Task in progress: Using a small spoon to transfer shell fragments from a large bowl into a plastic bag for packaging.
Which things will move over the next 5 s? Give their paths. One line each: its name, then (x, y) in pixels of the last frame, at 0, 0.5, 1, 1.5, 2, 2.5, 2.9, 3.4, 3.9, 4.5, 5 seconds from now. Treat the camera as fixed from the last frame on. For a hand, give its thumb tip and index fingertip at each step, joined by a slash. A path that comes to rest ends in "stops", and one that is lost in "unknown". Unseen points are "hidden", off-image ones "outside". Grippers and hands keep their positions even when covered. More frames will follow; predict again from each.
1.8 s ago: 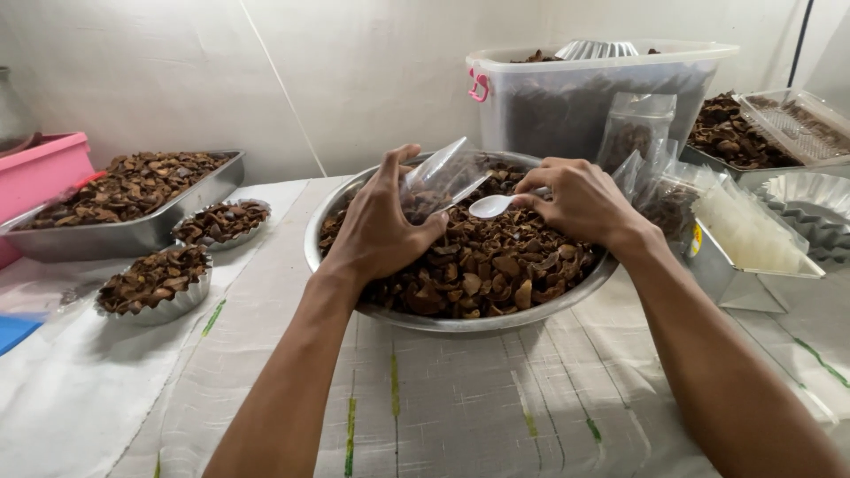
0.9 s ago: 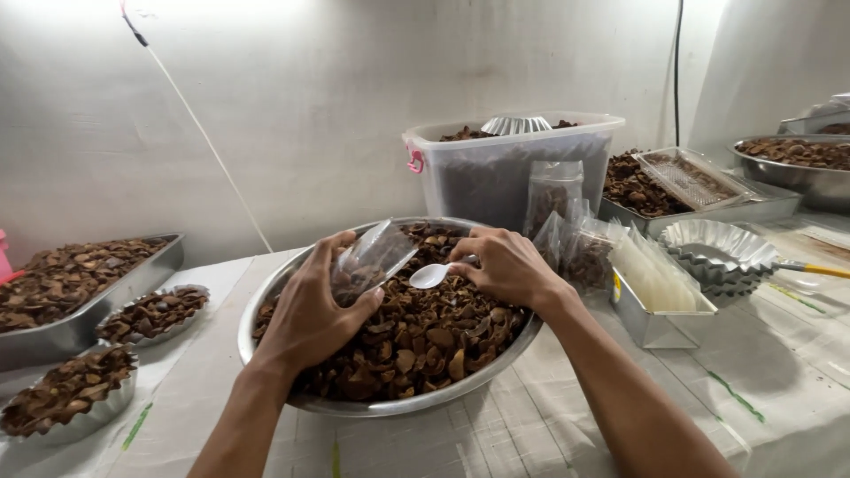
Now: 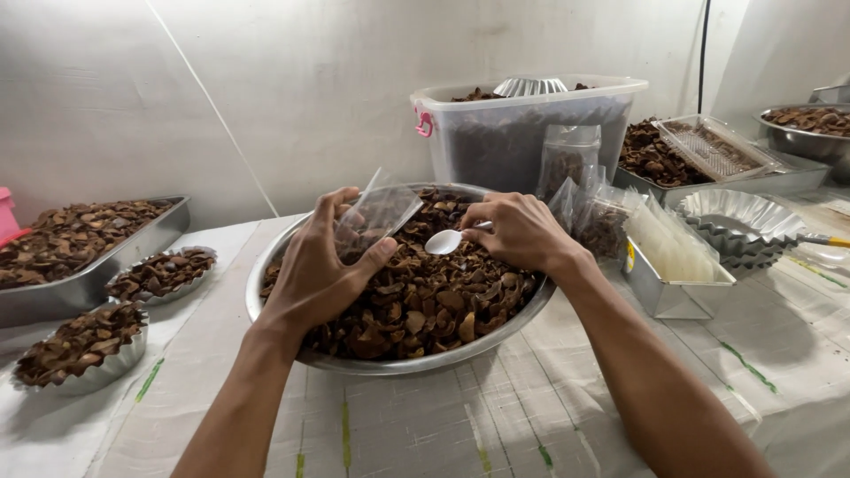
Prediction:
small white plastic spoon: (452, 239) (448, 244) (449, 247) (447, 249) (448, 245) (450, 253) (452, 228) (455, 219) (458, 198) (429, 193) (442, 245)
left hand: (393, 248)/(360, 196) (395, 249)/(361, 195) (399, 249)/(366, 201) (397, 244)/(364, 199) (398, 245)/(365, 198) (397, 246)/(364, 197) (395, 247)/(362, 194) (403, 253)/(362, 192) (411, 255)/(365, 194) (411, 253)/(367, 198) (391, 254)/(362, 189)
right hand: (463, 235)/(466, 233) (461, 237)/(465, 239) (457, 241)/(461, 241) (454, 239)/(460, 239) (459, 236)/(464, 237) (452, 243)/(458, 244) (460, 222)/(465, 225) (464, 215)/(468, 216) (471, 198)/(472, 198) (455, 202)/(455, 198) (461, 241)/(461, 243)

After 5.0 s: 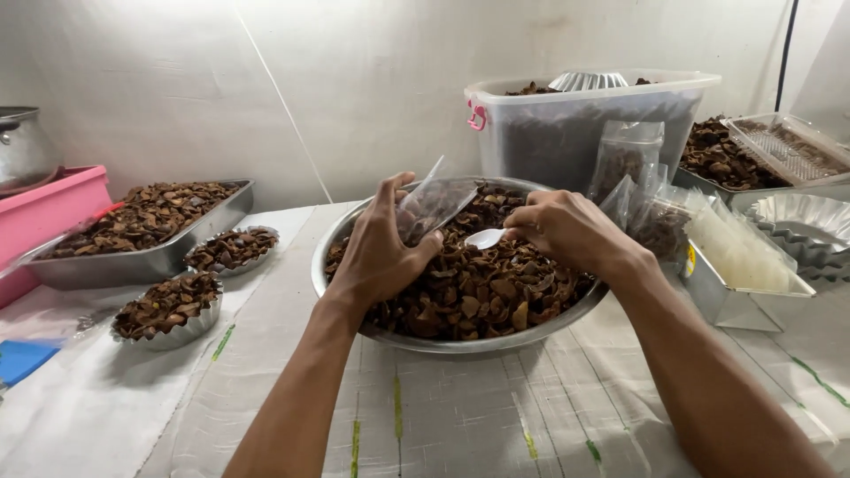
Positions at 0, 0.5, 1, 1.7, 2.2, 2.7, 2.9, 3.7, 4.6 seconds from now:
small white plastic spoon: (493, 236) (490, 236) (488, 233) (494, 223) (489, 231) (494, 235) (491, 239) (483, 191) (501, 237)
right hand: (513, 233)/(513, 235) (502, 232)/(502, 232) (506, 228)/(502, 228) (510, 221)/(507, 219) (509, 226)/(504, 228) (512, 230)/(507, 232) (509, 234)/(502, 235) (522, 204)/(504, 179) (515, 231)/(518, 231)

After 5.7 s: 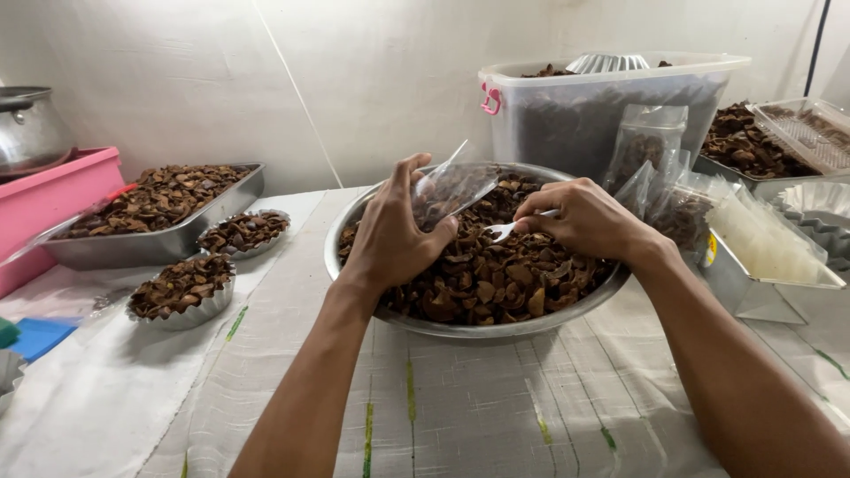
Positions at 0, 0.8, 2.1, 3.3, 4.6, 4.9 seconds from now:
small white plastic spoon: (507, 228) (522, 167) (517, 228) (527, 165) (481, 202) (481, 214)
small clear plastic bag: (450, 190) (452, 190) (447, 193) (407, 167) (460, 200) (463, 205)
left hand: (457, 224)/(433, 158) (455, 228)/(436, 164) (456, 225)/(433, 162) (423, 182)/(377, 139) (485, 240)/(442, 149) (483, 242)/(448, 152)
right hand: (514, 224)/(517, 222) (554, 173)/(545, 169) (531, 219)/(535, 225) (551, 170)/(545, 161) (499, 217)/(491, 189) (502, 226)/(491, 206)

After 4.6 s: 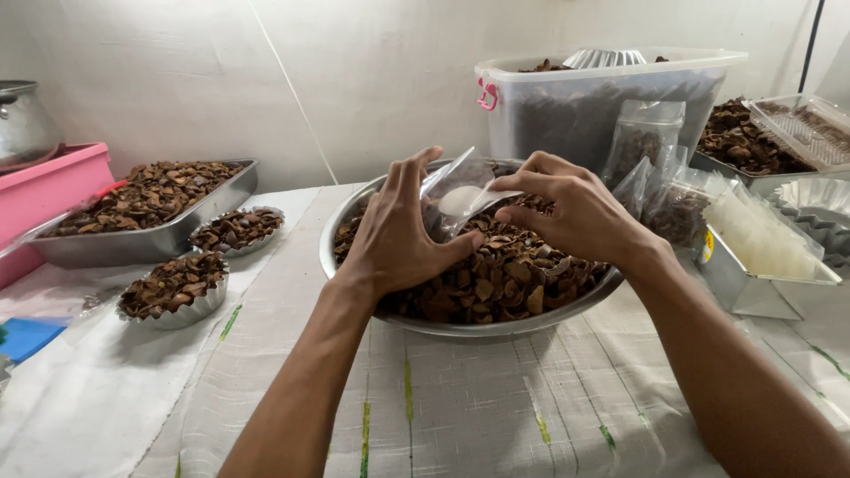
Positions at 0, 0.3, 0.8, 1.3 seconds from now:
left hand: (483, 238)/(439, 145) (480, 240)/(445, 148) (479, 245)/(452, 153) (475, 242)/(443, 179)
right hand: (497, 215)/(488, 186) (500, 224)/(489, 203) (505, 213)/(482, 202) (514, 199)/(491, 172)

